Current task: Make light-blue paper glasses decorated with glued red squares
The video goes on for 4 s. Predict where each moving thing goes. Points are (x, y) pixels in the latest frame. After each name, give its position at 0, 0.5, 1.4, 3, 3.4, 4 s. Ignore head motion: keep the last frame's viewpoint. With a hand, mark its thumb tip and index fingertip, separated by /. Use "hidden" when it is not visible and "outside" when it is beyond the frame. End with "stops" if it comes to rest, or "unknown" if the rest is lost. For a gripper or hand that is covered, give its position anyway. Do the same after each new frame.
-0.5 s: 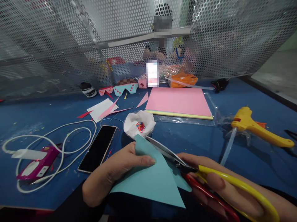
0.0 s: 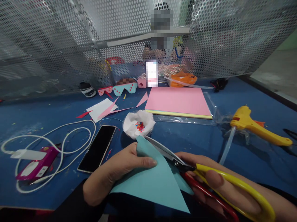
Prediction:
light-blue paper triangle: (152, 181) (154, 183) (156, 185) (141, 160) (146, 155) (141, 157)
scissors with red and yellow handles: (192, 170) (192, 170) (191, 169) (179, 138) stops
small light-blue paper offcut: hidden hidden hidden (162, 112) (151, 103) (141, 95)
left hand: (159, 164)/(158, 160) (160, 165)/(159, 160) (162, 168)/(161, 161) (148, 144)/(149, 144) (144, 140)/(147, 149) (144, 148)/(143, 146)

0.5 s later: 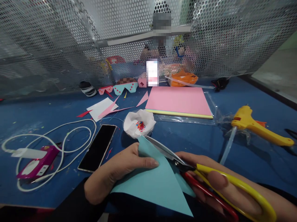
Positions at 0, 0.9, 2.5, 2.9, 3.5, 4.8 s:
light-blue paper triangle: (155, 183) (156, 185) (141, 159) (146, 154) (142, 156) (153, 178)
scissors with red and yellow handles: (192, 169) (191, 168) (181, 136) stops
small light-blue paper offcut: hidden hidden (162, 112) (151, 103) (141, 95) (141, 95)
left hand: (160, 165)/(160, 159) (162, 167)/(161, 160) (149, 143)/(150, 143) (145, 140)/(148, 148) (145, 147)/(144, 146) (139, 189)/(145, 179)

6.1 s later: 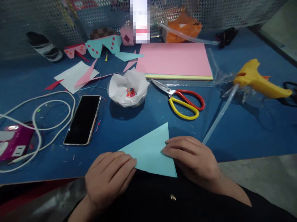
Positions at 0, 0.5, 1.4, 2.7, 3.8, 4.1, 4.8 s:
light-blue paper triangle: (151, 152) (148, 151) (154, 137) (158, 135) (163, 134) (163, 135) (160, 135)
left hand: (134, 160)/(135, 162) (131, 157)/(135, 160) (142, 136)/(140, 138) (146, 136)/(154, 128) (161, 143)/(168, 132) (162, 145)/(168, 132) (164, 148)/(168, 133)
right hand: (172, 153)/(163, 152) (172, 154)/(163, 151) (168, 141)/(170, 126) (171, 136)/(173, 122) (181, 135)/(179, 123) (181, 152)/(174, 137) (181, 163)/(168, 146)

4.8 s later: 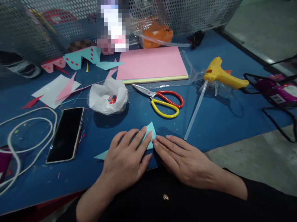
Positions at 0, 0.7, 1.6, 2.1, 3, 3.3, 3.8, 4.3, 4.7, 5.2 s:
light-blue paper triangle: (146, 138) (125, 147) (127, 150) (130, 99) (135, 90) (132, 94) (120, 103) (111, 90) (95, 89) (75, 84)
left hand: (150, 150)/(153, 135) (159, 167)/(154, 145) (98, 168)/(95, 152) (107, 105)/(117, 99) (106, 91)/(124, 101) (118, 96)/(125, 104) (107, 97)/(113, 104) (85, 86)/(110, 99) (109, 97)/(114, 105) (88, 90)/(98, 99)
right hand: (167, 162)/(154, 148) (167, 165)/(155, 150) (151, 152)/(147, 150) (140, 108)/(145, 114) (150, 67)/(156, 79) (151, 75)/(153, 79) (141, 107)/(150, 112) (133, 109)/(144, 115) (153, 100)/(157, 104) (168, 108)/(157, 96)

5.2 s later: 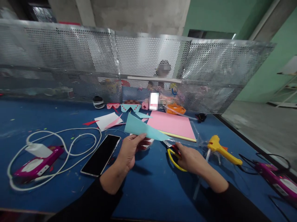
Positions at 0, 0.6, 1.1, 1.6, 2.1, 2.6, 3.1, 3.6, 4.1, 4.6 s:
light-blue paper triangle: (143, 128) (132, 125) (130, 126) (142, 131) (143, 130) (143, 130) (142, 130) (142, 130) (143, 131) (145, 133)
scissors with red and yellow handles: (173, 151) (179, 137) (172, 150) (172, 153) stops
left hand: (148, 133)/(148, 137) (141, 128)/(139, 132) (139, 129)/(137, 132) (150, 136)/(148, 137) (151, 136)/(149, 136) (152, 136)/(150, 137) (152, 136)/(149, 137) (145, 131)/(140, 131) (146, 132)/(141, 131) (151, 135)/(146, 135)
right hand: (182, 159)/(174, 146) (176, 146)/(173, 134) (170, 164)/(167, 145) (166, 163)/(163, 146) stops

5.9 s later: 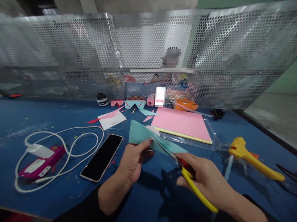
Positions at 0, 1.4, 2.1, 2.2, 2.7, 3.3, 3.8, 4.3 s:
light-blue paper triangle: (150, 138) (156, 141) (157, 142) (158, 142) (158, 144) (160, 146) stops
left hand: (155, 139)/(150, 137) (150, 134)/(148, 132) (151, 135)/(148, 133) (151, 135)/(149, 133) (155, 138)/(153, 136) (158, 141)/(156, 138) (152, 135)/(150, 134) (153, 136)/(150, 134)
right hand: (173, 178)/(170, 157) (175, 174)/(179, 167) (177, 174)/(177, 160) (177, 175)/(176, 160) (178, 177)/(175, 157) (175, 175)/(175, 161) (175, 174)/(174, 161) (175, 177)/(174, 158)

